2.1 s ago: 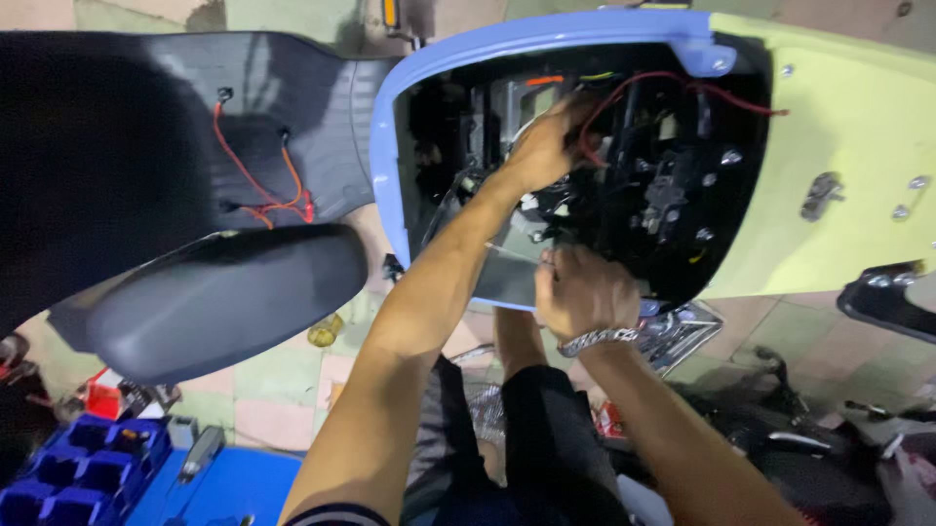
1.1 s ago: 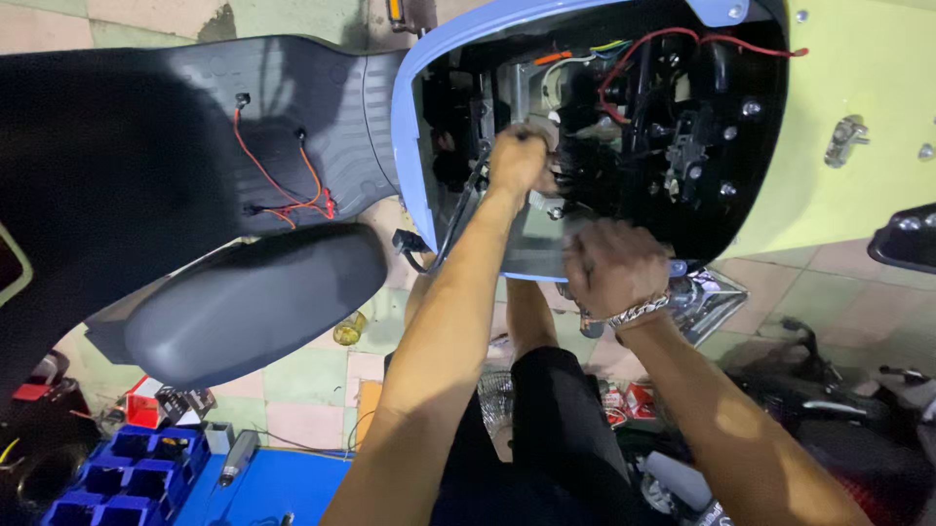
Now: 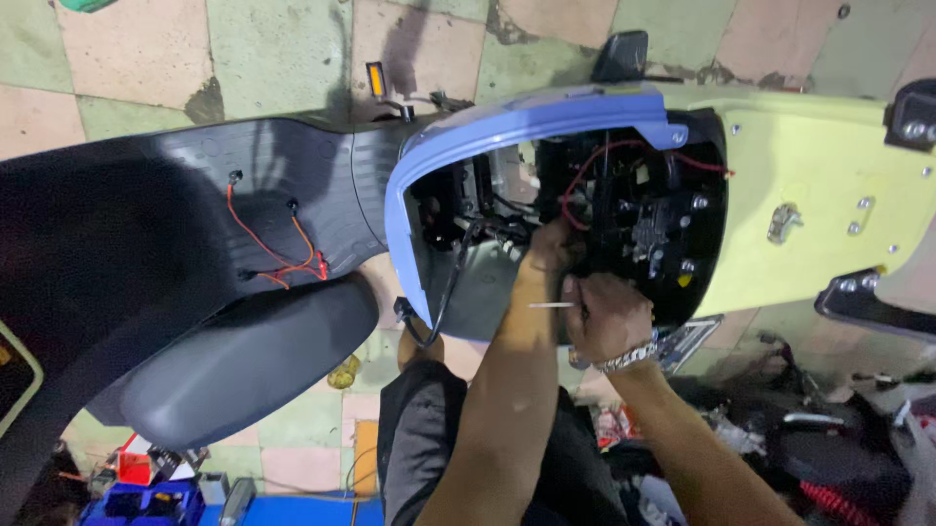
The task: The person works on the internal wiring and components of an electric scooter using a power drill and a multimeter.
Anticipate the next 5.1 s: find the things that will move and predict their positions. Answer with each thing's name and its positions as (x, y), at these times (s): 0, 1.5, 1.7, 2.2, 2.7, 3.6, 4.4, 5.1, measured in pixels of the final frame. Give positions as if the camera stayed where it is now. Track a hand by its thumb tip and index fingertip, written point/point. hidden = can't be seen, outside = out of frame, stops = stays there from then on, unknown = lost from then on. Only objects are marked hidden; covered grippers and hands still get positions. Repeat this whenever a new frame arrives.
yellow-handled screwdriver: (560, 305) (325, 272) (332, 214) (344, 194) stops
left hand: (578, 221)/(579, 223) (336, 265)/(336, 270) (348, 227)/(342, 228) (336, 209)/(315, 201) (315, 230)/(302, 217) (579, 235)/(576, 236) (574, 232)/(581, 217) (589, 199)/(576, 184)
right hand: (570, 286)/(584, 301) (350, 327)/(360, 305) (362, 340)/(368, 329) (365, 341)/(371, 330) (377, 375)/(382, 363) (526, 319)/(535, 312) stops

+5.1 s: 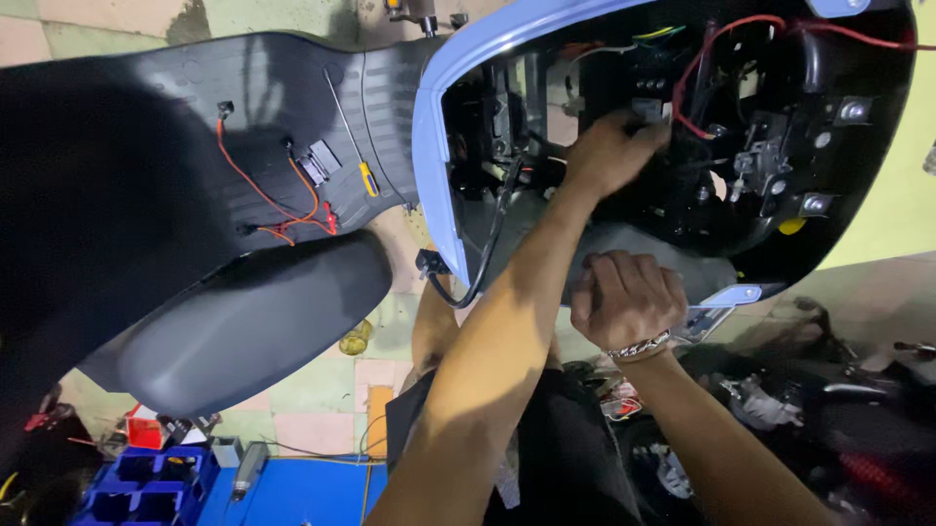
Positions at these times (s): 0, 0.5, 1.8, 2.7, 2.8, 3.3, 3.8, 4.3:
wiring harness with white connectors: hidden hidden (635, 122) (615, 122) (591, 103) (656, 115) (649, 120) (648, 118)
left hand: (656, 130)/(636, 114) (650, 127)/(645, 125) (661, 127)/(666, 118) (613, 149)/(621, 127) (605, 140)/(612, 125) (664, 142)/(640, 130) (660, 148)/(652, 124) (664, 145)/(644, 133)

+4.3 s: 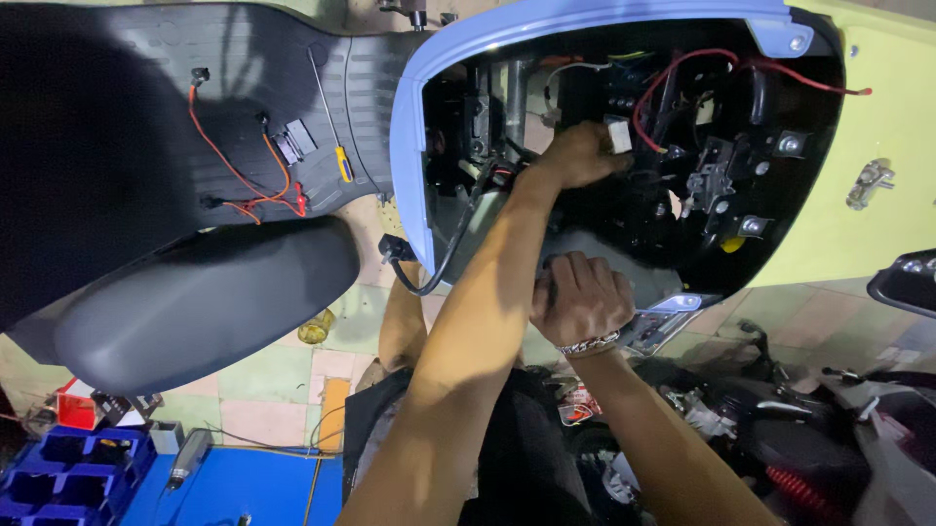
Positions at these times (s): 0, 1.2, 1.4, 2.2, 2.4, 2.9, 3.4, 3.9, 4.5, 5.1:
wiring harness with white connectors: (619, 136) (564, 105) (543, 133) (549, 167) (548, 168) (549, 168) (534, 198) (545, 188) hidden hidden
left hand: (631, 162)/(614, 150) (589, 119)/(586, 126) (575, 137)/(580, 141) (574, 194)/(588, 160) (572, 195)/(590, 154) (572, 198)/(592, 158) (543, 172)/(544, 179) (536, 207)/(523, 186) (559, 179)/(560, 173) (668, 312)/(664, 297)
right hand: (544, 276)/(556, 272) (551, 268)/(562, 270) (549, 273)/(560, 277) (552, 273)/(563, 279) (551, 275)/(563, 279) (553, 274)/(563, 279) (555, 275)/(565, 279) (549, 278)/(563, 276) (533, 269)/(554, 258) (559, 357)/(593, 325)

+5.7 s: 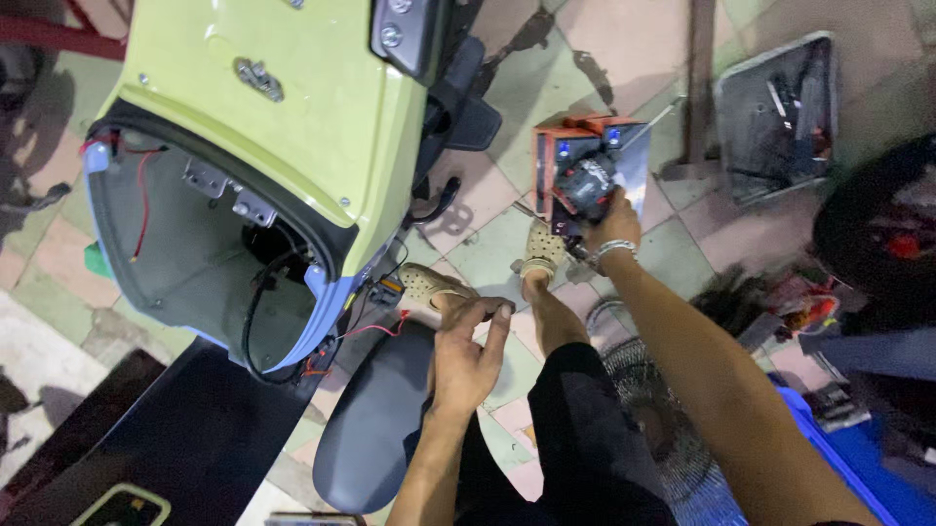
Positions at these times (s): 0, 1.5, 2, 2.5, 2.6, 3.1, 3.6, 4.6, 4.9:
gray and red cordless drill: (588, 187) (248, 266) (240, 263) (248, 257) (253, 259) (248, 261) stops
left hand: (504, 308)/(502, 304) (220, 281)/(229, 275) (219, 274)/(231, 268) (227, 275)/(237, 268) (239, 274)/(245, 266) (236, 270)/(243, 263) (253, 271)/(257, 268) (248, 272)/(254, 267) (240, 271)/(249, 265)
right hand: (584, 224)/(617, 188) (283, 206)/(291, 209) (272, 209)/(284, 204) (289, 201)/(298, 203) (290, 202)/(298, 204) (286, 208)/(296, 207) (277, 206)/(283, 202) (287, 209)/(294, 204) (280, 210)/(291, 209)

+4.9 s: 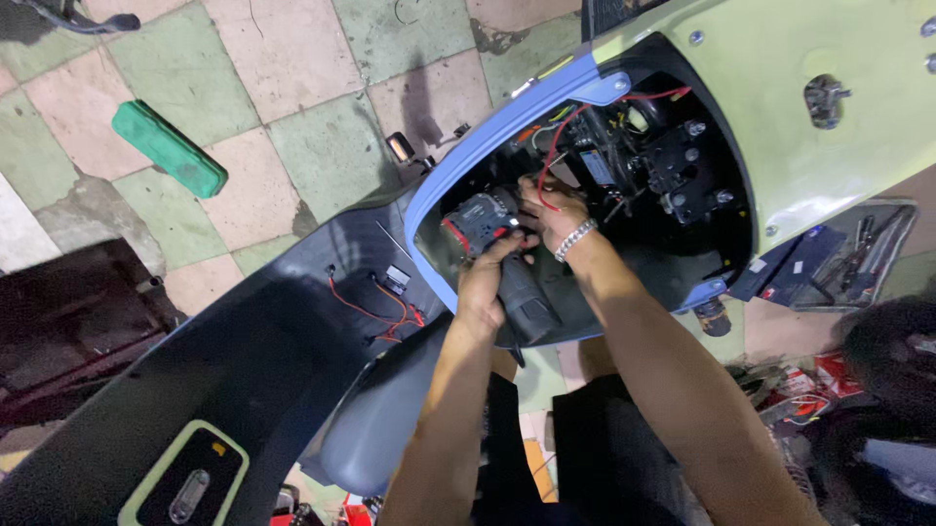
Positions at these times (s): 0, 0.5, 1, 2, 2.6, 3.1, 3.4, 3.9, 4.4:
gray and red cordless drill: (483, 225) (488, 318) (539, 396) (546, 389) (503, 370) (498, 345) (494, 295) (485, 225) (485, 222)
left hand: (518, 239)/(520, 236) (534, 336)/(528, 319) (595, 393)/(572, 371) (604, 395)/(583, 374) (546, 381)/(529, 369) (537, 362)/(528, 345) (530, 317)/(524, 301) (511, 246)/(515, 238) (511, 240)/(515, 232)
right hand: (526, 183)/(527, 185) (530, 268)/(508, 252) (591, 395)/(549, 337) (580, 365)/(560, 348) (541, 325)/(522, 330) (519, 289)/(507, 303) (529, 214)/(525, 235) (554, 165)/(546, 169) (556, 162)/(543, 168)

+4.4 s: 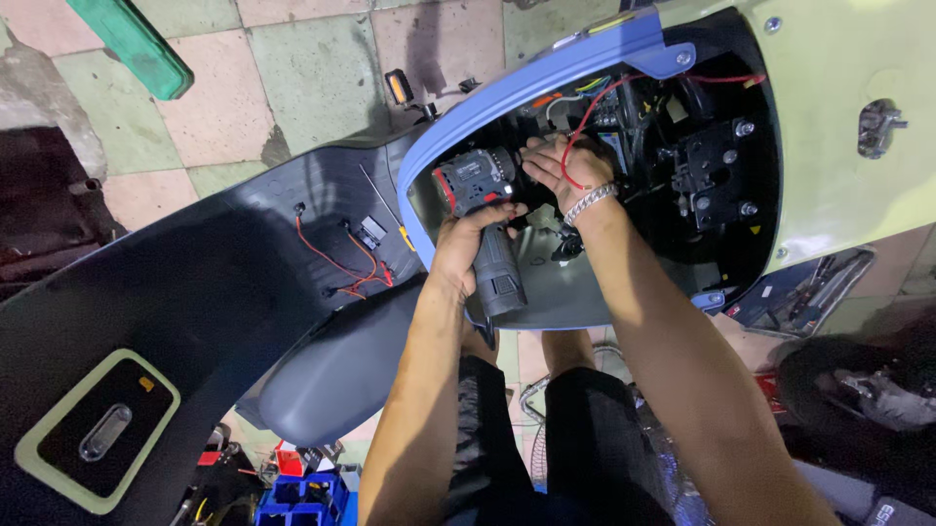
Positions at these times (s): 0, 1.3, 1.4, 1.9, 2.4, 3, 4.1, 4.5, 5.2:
gray and red cordless drill: (477, 184) (473, 187) (471, 186) (475, 184) (469, 189) (478, 246) (492, 269) (485, 194) (481, 192)
left hand: (505, 208)/(509, 200) (501, 202)/(505, 207) (505, 201)/(512, 210) (503, 204)/(509, 201) (502, 204)/(502, 208) (516, 270)/(517, 265) (534, 291)/(527, 285) (520, 222)/(525, 214) (515, 217)/(517, 209)
right hand: (562, 135)/(546, 139) (601, 127)/(588, 119) (600, 129)/(589, 120) (599, 127)/(588, 119) (598, 126)/(584, 122) (602, 158)/(599, 166) (737, 255)/(740, 241) (568, 150)/(554, 143) (565, 134)/(564, 134)

